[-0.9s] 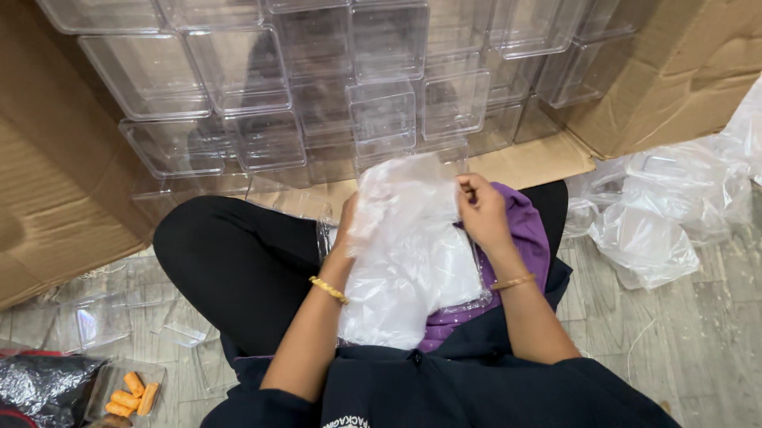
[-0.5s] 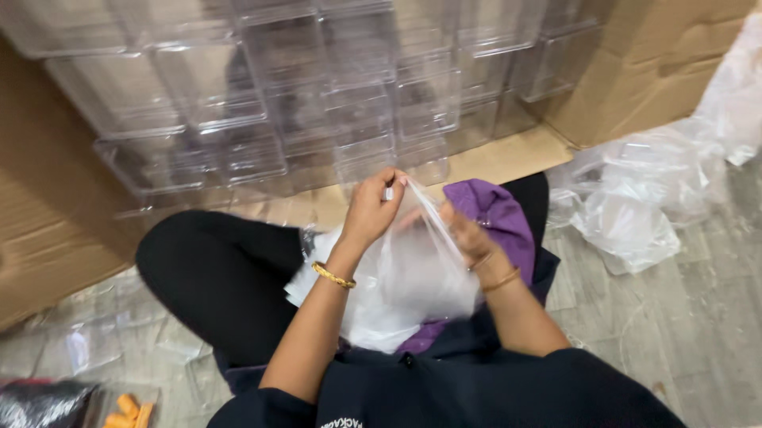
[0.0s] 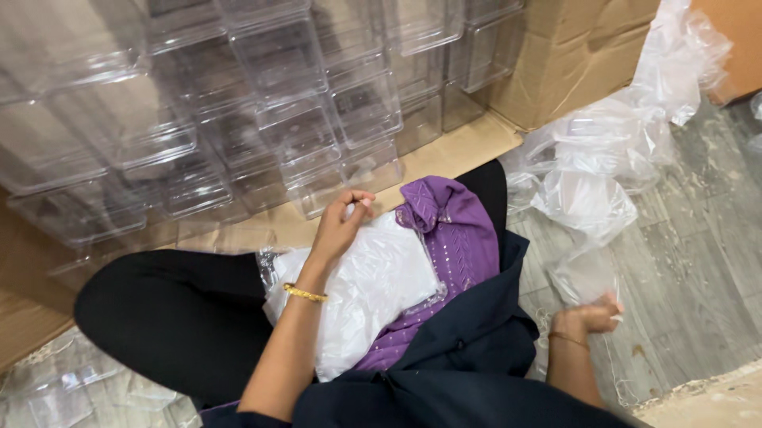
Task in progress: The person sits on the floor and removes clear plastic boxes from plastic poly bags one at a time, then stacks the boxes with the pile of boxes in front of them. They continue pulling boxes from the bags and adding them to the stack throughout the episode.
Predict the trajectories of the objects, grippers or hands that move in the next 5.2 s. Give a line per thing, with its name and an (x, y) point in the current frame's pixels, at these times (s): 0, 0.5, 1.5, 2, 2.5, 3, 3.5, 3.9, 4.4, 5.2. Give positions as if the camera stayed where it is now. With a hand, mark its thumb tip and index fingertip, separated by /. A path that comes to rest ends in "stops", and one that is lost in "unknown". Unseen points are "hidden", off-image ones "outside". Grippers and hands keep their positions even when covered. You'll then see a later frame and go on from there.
translucent poly bag: (586, 273) (595, 177) (594, 156) (594, 153) hidden hidden hidden hidden hidden hidden
clear plastic box: (586, 281) (595, 182) hidden hidden hidden hidden hidden hidden hidden hidden
translucent poly bag: (363, 267) (359, 261) (337, 265) (340, 256) (350, 251) (330, 255) (333, 264) (325, 262) (299, 195) (348, 273)
clear plastic box: (298, 134) (298, 134) (298, 134) (298, 134) (298, 134) (298, 134) (298, 134) (298, 134) (300, 133) (368, 277)
clear box wrapped in a poly bag: (583, 204) (609, 145) (633, 135) (633, 135) hidden hidden hidden hidden hidden hidden
left hand: (367, 200)/(371, 199) (349, 195)/(357, 187) (341, 211)/(356, 214) (326, 203)/(337, 199) (326, 201)/(323, 181) (309, 190)/(312, 177) (319, 188)/(331, 190) (290, 184)/(304, 206) (269, 129)/(254, 106) (345, 161)/(345, 160)
right hand: (625, 291)/(623, 286) (620, 194)/(604, 193) (535, 123)/(572, 104) (605, 153)/(625, 168) (623, 126)/(632, 106) (377, 218)/(365, 213) (358, 203)/(353, 197) (393, 180)/(387, 195) (353, 127)/(331, 105) (377, 215)/(354, 222)

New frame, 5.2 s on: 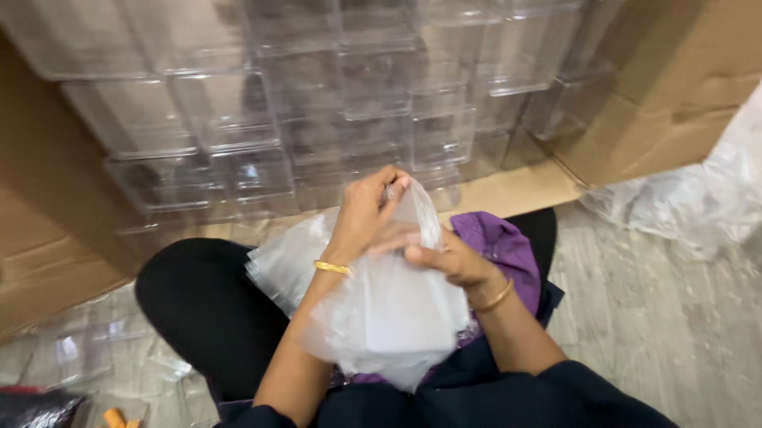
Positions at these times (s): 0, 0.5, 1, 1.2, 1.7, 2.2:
translucent poly bag: (391, 297) (646, 204) (653, 202) stops
clear plastic box: (405, 303) (642, 207) hidden hidden hidden hidden
translucent poly bag: hidden (368, 268) (371, 280) (370, 284) (375, 277) (371, 262)
left hand: (404, 184)/(402, 182) (389, 213)/(392, 209) (395, 219)/(396, 214) (367, 191)/(376, 191) (372, 211)/(379, 206) (353, 208)/(346, 211)
right hand: (424, 243)/(396, 243) (675, 210)/(659, 206) (408, 253)/(399, 217) (423, 249)/(408, 241) (399, 222)/(393, 212) (421, 200)/(414, 188)

